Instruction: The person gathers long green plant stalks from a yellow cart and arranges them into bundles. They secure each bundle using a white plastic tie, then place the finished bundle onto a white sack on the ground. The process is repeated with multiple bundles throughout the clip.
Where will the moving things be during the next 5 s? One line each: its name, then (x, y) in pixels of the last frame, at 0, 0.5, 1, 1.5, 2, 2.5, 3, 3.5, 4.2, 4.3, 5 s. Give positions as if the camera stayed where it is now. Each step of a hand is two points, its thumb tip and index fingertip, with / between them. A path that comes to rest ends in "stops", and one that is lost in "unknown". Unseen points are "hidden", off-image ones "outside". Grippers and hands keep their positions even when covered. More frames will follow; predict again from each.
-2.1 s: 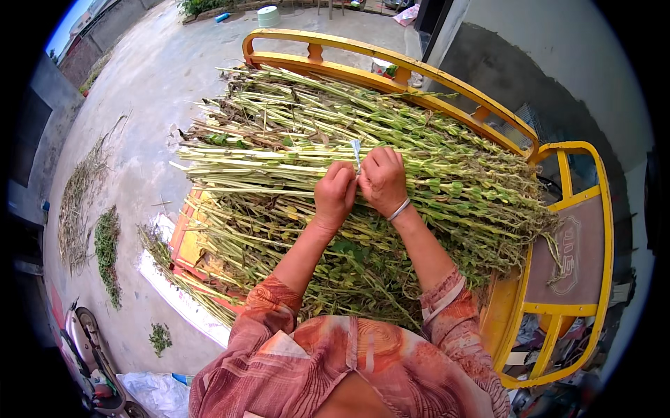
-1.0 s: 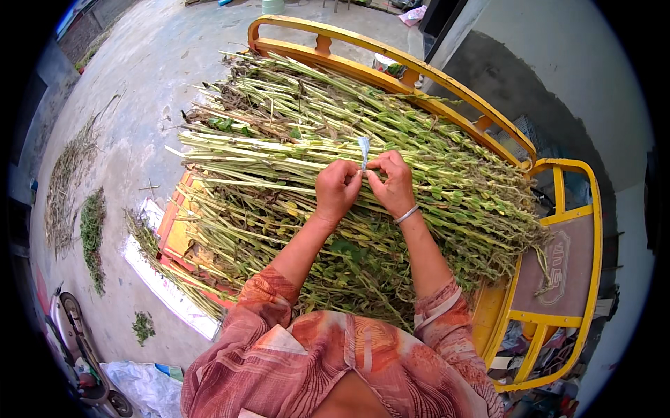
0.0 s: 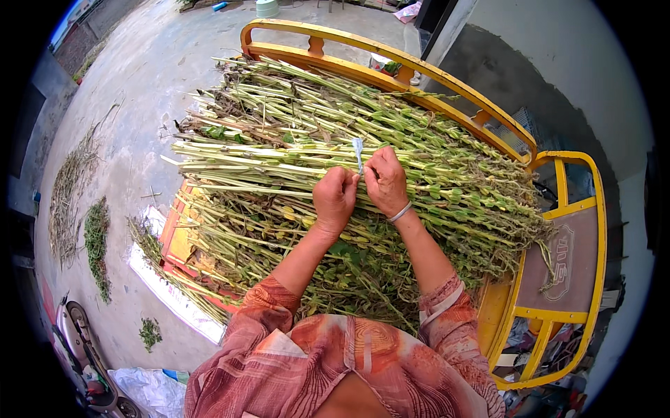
tied bundle of green stalks: (361, 169) (361, 168) (359, 168) (358, 168) (366, 176) (360, 184) (364, 175) (363, 179) (349, 173) (348, 178) (336, 188)
white plastic tie: (359, 157) (360, 156) (360, 155) (361, 154) (361, 154) (349, 169) (362, 151) (357, 172) (352, 175) (349, 171) (349, 176)
left hand: (356, 175)/(348, 179) (355, 178)/(355, 172) (355, 176)/(355, 171) (356, 174)/(357, 166) (352, 166)/(353, 163) (341, 166)/(344, 163) (355, 169)/(346, 167) (352, 188)/(341, 192) (346, 197)/(338, 203) (343, 192)/(335, 196) (347, 236)/(339, 232)
right hand: (367, 168)/(370, 167) (365, 173)/(369, 171) (351, 156)/(356, 156) (353, 150)/(356, 151) (371, 162)/(367, 157) (355, 175)/(358, 168) (363, 156)/(370, 156) (363, 165)/(368, 163) (358, 146)/(361, 145) (355, 159)/(358, 158) (344, 213)/(360, 204)

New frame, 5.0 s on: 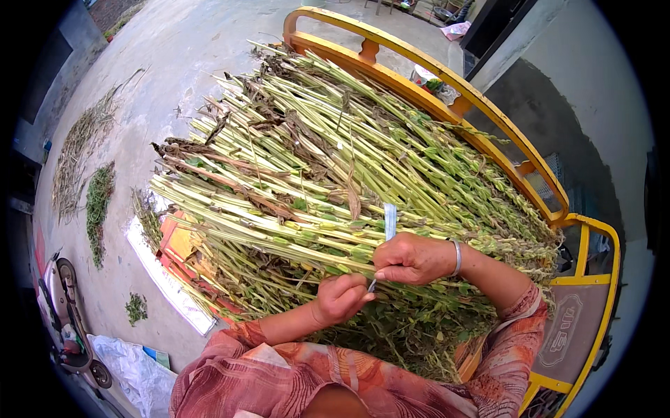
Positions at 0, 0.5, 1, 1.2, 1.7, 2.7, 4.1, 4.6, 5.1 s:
tied bundle of green stalks: (372, 240) (369, 242) (365, 225) (367, 221) (379, 235) (363, 236) (376, 240) stops
white plastic tie: (389, 230) (395, 237) (384, 215) (383, 200) (379, 223) (374, 236) (374, 225) stops
left hand: (372, 294)/(365, 290) (364, 314)/(357, 308) (365, 285)/(358, 277) (382, 275)/(371, 268) (370, 254)/(365, 251) (366, 272)/(356, 272) (358, 246)/(356, 245) (367, 225)/(368, 237) (365, 228)/(368, 240)
right hand: (378, 278)/(396, 269) (404, 296)/(404, 286) (386, 251)/(390, 243) (383, 231)/(398, 229) (379, 243)/(384, 243) (391, 202)/(395, 204) (376, 252)/(379, 250) (373, 221)/(368, 217) (376, 222)/(375, 220)

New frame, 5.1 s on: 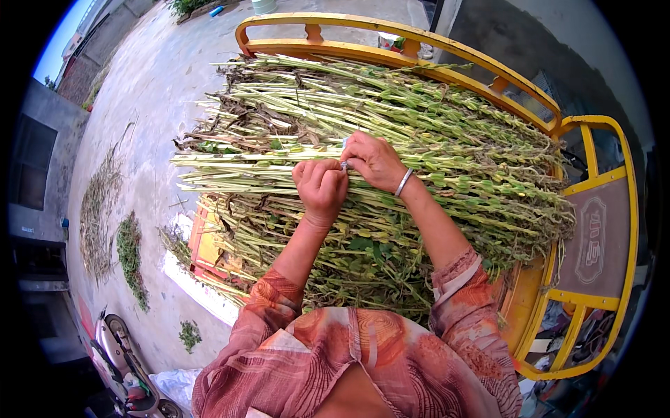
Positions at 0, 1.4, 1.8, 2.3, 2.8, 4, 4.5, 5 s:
tied bundle of green stalks: (356, 173) (376, 182) (356, 146) (310, 255) (286, 323) (203, 286) (211, 316) (206, 320)
white plastic tie: (344, 162) (354, 179) (247, 163) (289, 266) (281, 337) (229, 314) (211, 316) (208, 319)
left hand: (340, 169)/(340, 175) (351, 200)/(334, 159) (287, 380)/(151, 326) outside/(228, 415) (252, 409)/(225, 399) (207, 325)/(207, 325) (237, 301)/(229, 303) (227, 324)/(222, 331)
right hand: (349, 162)/(347, 161) (394, 220)/(364, 201) (443, 359)/(359, 235) (511, 266)/(477, 210) (349, 253)/(329, 231) (159, 282)/(162, 268) (244, 340)/(241, 333) (238, 346)/(236, 342)

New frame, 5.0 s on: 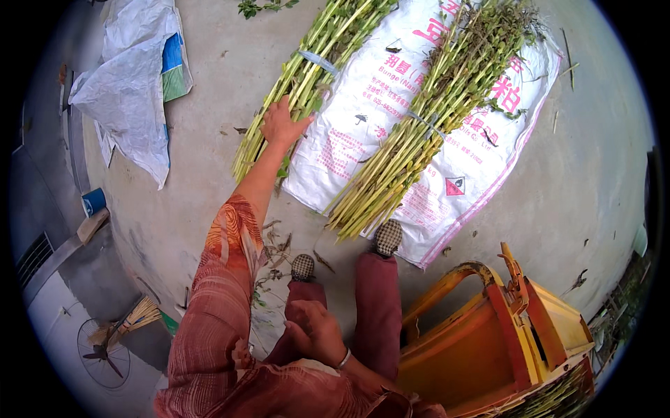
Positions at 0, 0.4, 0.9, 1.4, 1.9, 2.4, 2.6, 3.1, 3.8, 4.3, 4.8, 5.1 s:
tied bundle of green stalks: (316, 65) (366, 93) (418, 100) stops
white plastic tie: (318, 62) (372, 90) (376, 91) (376, 91) hidden hidden hidden hidden hidden hidden hidden hidden
left hand: (313, 123)/(287, 99) (354, 167)/(338, 134) (304, 255)/(298, 235) (220, 292)/(219, 289) (325, 385)/(319, 382) (359, 406)/(361, 398) (381, 405)/(382, 397) outside/(383, 416) outside outside outside outside
right hand: (288, 324)/(295, 304) (289, 315)/(293, 303) (296, 300)/(301, 291) (355, 405)/(349, 404) (317, 407)/(314, 404) outside outside outside outside outside outside outside

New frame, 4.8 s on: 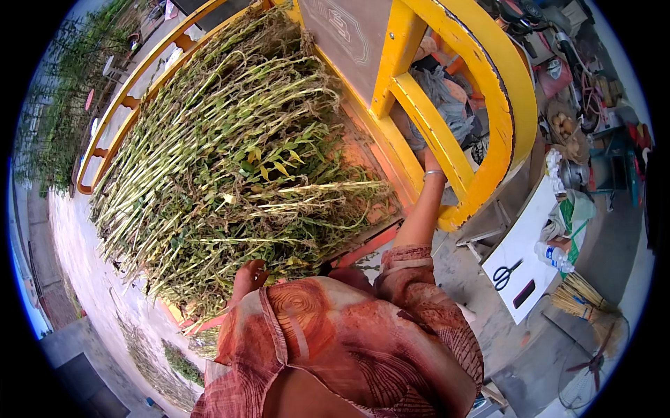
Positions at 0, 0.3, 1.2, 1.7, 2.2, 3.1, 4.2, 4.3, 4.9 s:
white plastic tie: hidden hidden (401, 158) (397, 173) (175, 249) (118, 236) (139, 213) stops
left hand: (268, 273)/(263, 263) (271, 275)/(266, 264) (378, 182)/(380, 157) (369, 207)/(362, 210) (155, 302)/(163, 301) (140, 271)/(147, 273) (210, 305)/(208, 303) (224, 307)/(222, 305) (216, 319)/(225, 308)
right hand: (430, 141)/(436, 142) (420, 131)/(426, 130) (388, 171)/(389, 166) (404, 121)/(403, 121) (417, 127)/(423, 126) (102, 170)/(98, 174) (250, 282)/(247, 278) (243, 281)/(238, 274) (246, 298)/(232, 293)

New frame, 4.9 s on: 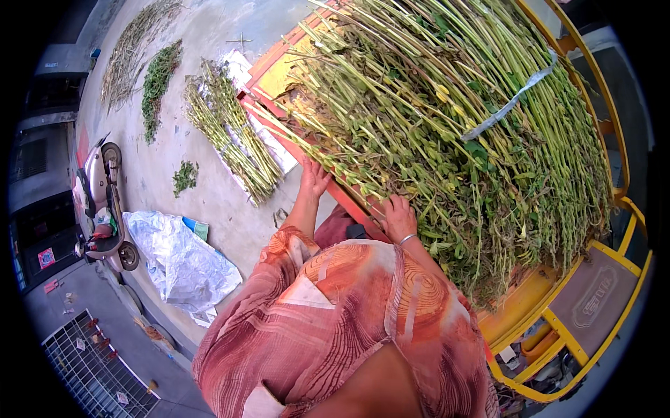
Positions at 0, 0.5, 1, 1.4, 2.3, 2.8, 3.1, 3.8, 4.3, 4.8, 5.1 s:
handful of yellow-green stalks: (366, 193) (356, 175) (389, 149) (492, 136) hidden (526, 93) (527, 93) (517, 98) (521, 87) stops
left hand: (303, 154)/(314, 155) (301, 145)/(313, 146) (313, 134)/(322, 137) (310, 84)/(307, 80) (417, 191)/(443, 178) (409, 163)/(411, 146) (414, 167)/(416, 153) (393, 178)/(394, 164) (356, 181)/(351, 177) (316, 142)/(321, 149) (324, 143)/(327, 145)
right hand: (384, 220)/(385, 202) (366, 198)/(365, 169) (408, 179)/(408, 155) (483, 191)/(494, 167) unknown

